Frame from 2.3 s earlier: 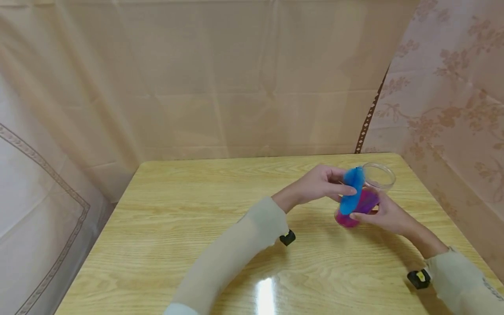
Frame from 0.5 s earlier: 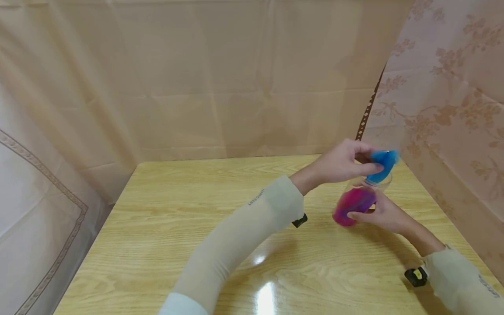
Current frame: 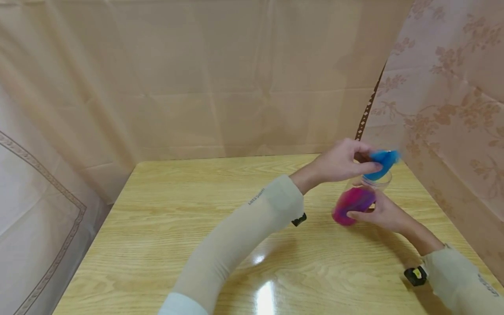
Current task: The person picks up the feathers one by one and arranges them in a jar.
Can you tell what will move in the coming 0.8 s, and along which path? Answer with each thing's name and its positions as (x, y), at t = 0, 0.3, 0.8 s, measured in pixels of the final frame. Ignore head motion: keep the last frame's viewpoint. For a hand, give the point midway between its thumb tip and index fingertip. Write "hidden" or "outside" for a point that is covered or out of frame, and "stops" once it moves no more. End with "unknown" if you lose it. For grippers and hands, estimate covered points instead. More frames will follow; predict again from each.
left hand: (382, 169) (379, 168) (373, 164)

